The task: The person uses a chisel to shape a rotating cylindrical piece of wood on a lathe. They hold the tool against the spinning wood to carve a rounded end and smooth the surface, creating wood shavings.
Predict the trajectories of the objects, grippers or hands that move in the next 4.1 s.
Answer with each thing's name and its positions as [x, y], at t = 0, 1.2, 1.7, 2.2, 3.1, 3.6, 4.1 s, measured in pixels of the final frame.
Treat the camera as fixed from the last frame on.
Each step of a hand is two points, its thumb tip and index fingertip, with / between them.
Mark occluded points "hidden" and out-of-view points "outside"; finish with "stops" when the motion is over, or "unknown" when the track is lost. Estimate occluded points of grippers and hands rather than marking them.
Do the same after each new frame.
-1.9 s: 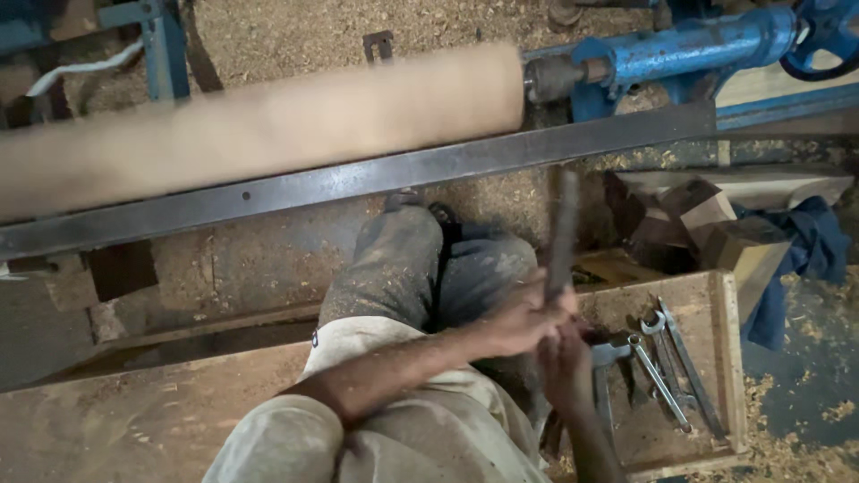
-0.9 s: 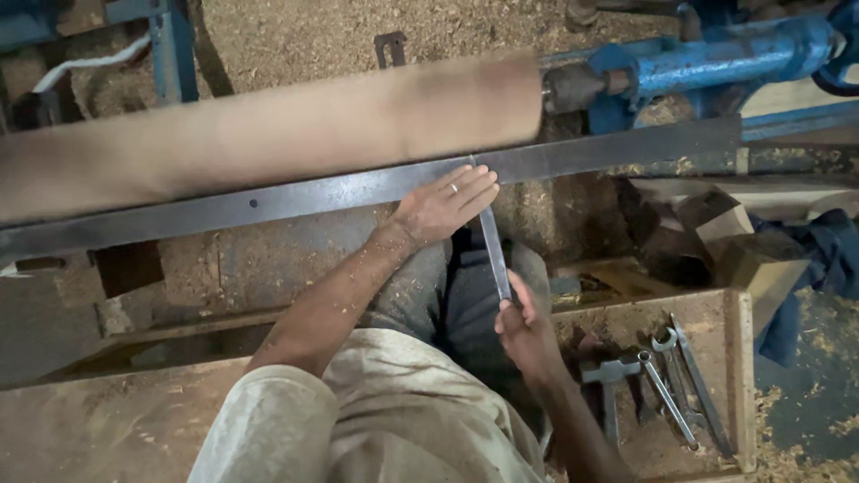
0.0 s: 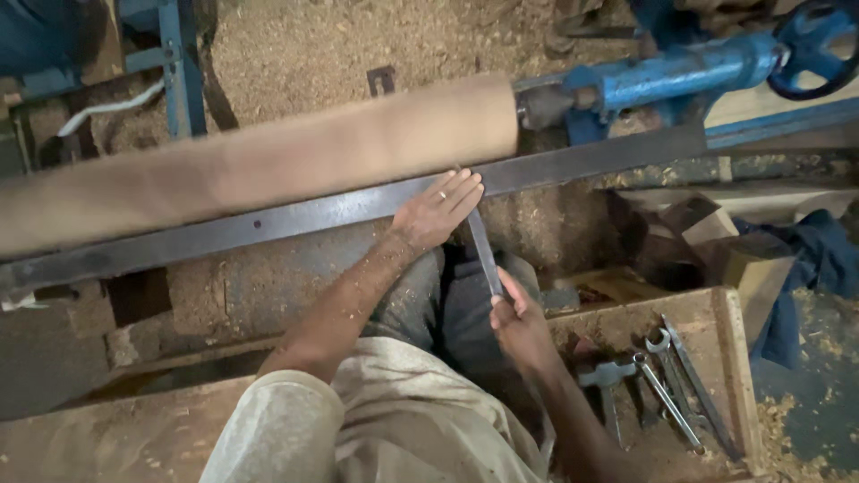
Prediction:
flat steel chisel: [483, 247] [501, 231] [507, 229] [528, 225] [509, 226] [528, 223] [511, 221]
left hand: [458, 211]/[478, 185] [487, 187]/[522, 165] [493, 187]/[523, 161] [491, 186]/[512, 158] [496, 183]/[515, 155] [493, 184]/[506, 154] [490, 179]/[507, 151]
right hand: [493, 301]/[492, 268] [497, 281]/[501, 254] [503, 282]/[510, 250] [573, 266]/[546, 243] [507, 276]/[514, 246] [565, 265]/[535, 240] [536, 262]/[524, 237]

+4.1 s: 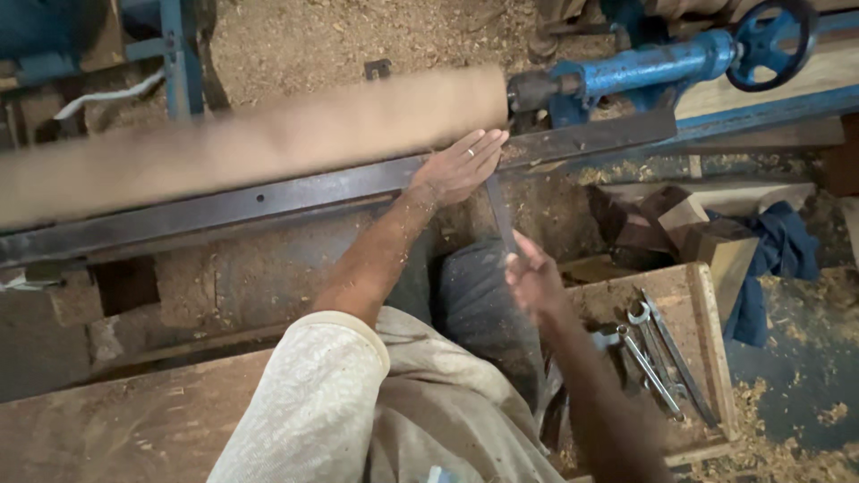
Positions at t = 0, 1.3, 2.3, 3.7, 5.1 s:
flat steel chisel: [501, 215] [503, 220] [493, 228] [498, 224] [495, 232]
left hand: [481, 175]/[497, 148] [474, 185]/[491, 156] [473, 191]/[495, 170] [465, 190]/[483, 167] [461, 202]/[479, 181]
right hand: [525, 252]/[513, 231] [540, 256]/[518, 237] [495, 266]/[498, 241] [513, 266]/[515, 243] [511, 276]/[509, 248]

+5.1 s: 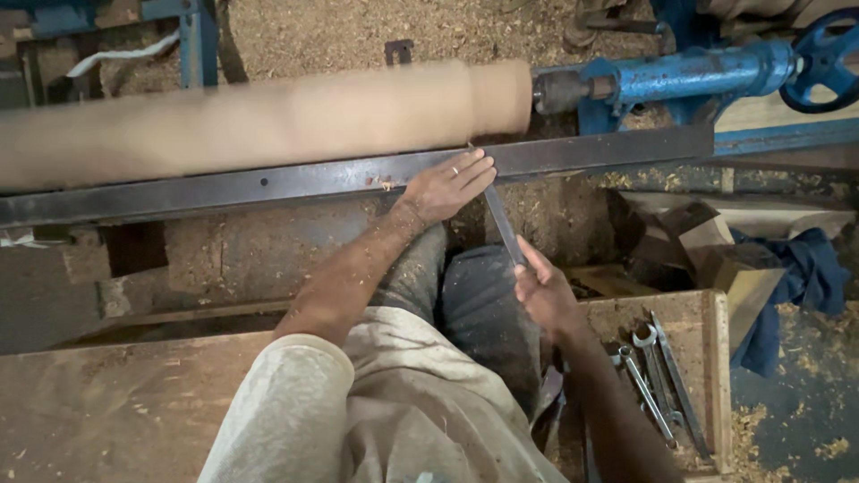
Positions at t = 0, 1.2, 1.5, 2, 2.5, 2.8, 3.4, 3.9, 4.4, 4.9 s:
flat steel chisel: [503, 225] [490, 224] [486, 226] [504, 218] [507, 216] [503, 219] [482, 226] [498, 223] [509, 219] [494, 223]
right hand: [516, 273]/[517, 243] [492, 265]/[499, 237] [484, 268]/[494, 240] [514, 260]/[516, 228] [522, 260]/[522, 227] [514, 259]/[515, 228] [476, 265]/[485, 239] [502, 266]/[508, 237] [525, 260]/[523, 227] [498, 265]/[503, 236]

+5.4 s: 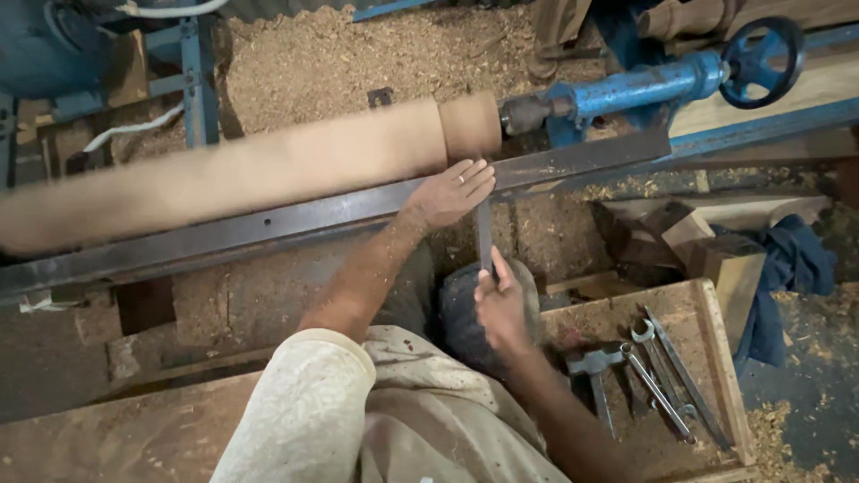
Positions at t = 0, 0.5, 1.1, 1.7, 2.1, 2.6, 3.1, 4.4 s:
flat steel chisel: [485, 236] [501, 232] [494, 234] [496, 236] [510, 230] [498, 232] [495, 229] [503, 229]
right hand: [482, 273]/[491, 248] [510, 271]/[512, 243] [500, 272]/[503, 246] [495, 276]/[505, 250] [521, 271]/[521, 244] [511, 270]/[506, 245] [490, 269]/[499, 245] [505, 268]/[509, 244]

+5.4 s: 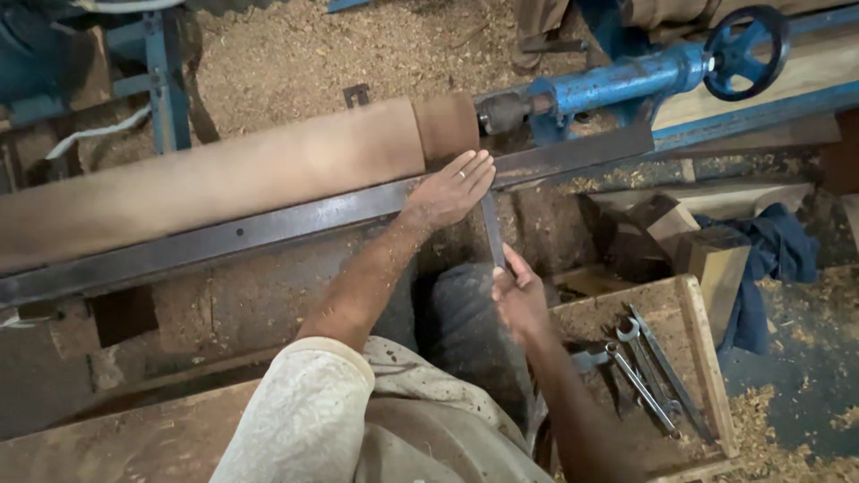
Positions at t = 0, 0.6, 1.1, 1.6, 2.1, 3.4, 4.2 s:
flat steel chisel: [493, 232] [547, 228] [527, 282] [496, 233] [480, 220] [490, 230] [488, 232]
left hand: [474, 196]/[489, 166] [498, 273]/[528, 255] [503, 283]/[503, 264] [497, 234]/[506, 246] [482, 214]/[488, 227] [472, 199]/[489, 174] [471, 199]/[485, 173]
right hand: [496, 274]/[498, 247] [525, 280]/[533, 258] [518, 306]/[517, 278] [494, 282]/[486, 279] [492, 261]/[480, 258] [492, 261]/[497, 237] [494, 264]/[495, 242]

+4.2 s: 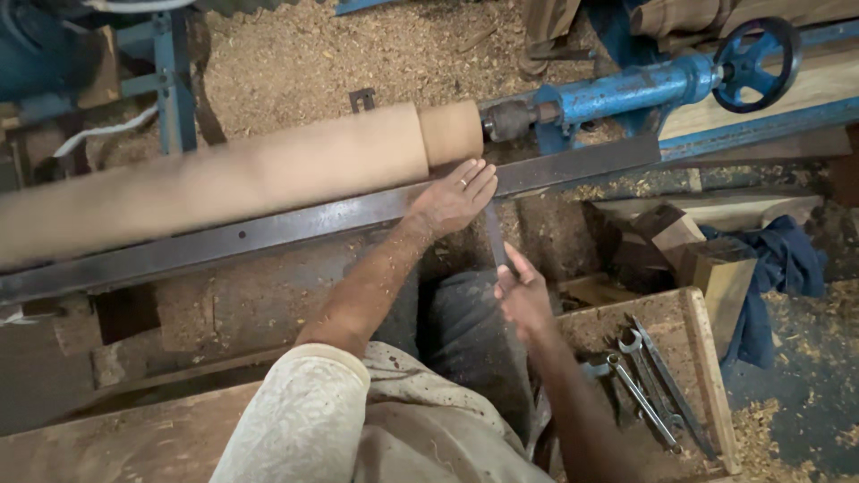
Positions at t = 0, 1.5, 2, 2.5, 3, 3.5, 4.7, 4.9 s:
flat steel chisel: [495, 237] [487, 243] [485, 242] [497, 237] [492, 241] [476, 246] [500, 237] [498, 239]
left hand: [479, 204]/[493, 178] [473, 210]/[488, 183] [466, 216]/[479, 190] [468, 212]/[476, 186] [467, 213]/[478, 187] [468, 210]/[486, 186] [480, 204]/[495, 177] [482, 202]/[496, 175]
right hand: [500, 271]/[501, 248] [489, 276]/[493, 253] [491, 277]/[493, 251] [516, 269]/[511, 243] [503, 275]/[504, 250] [475, 276]/[482, 252] [507, 267]/[508, 244] [502, 268]/[503, 246]

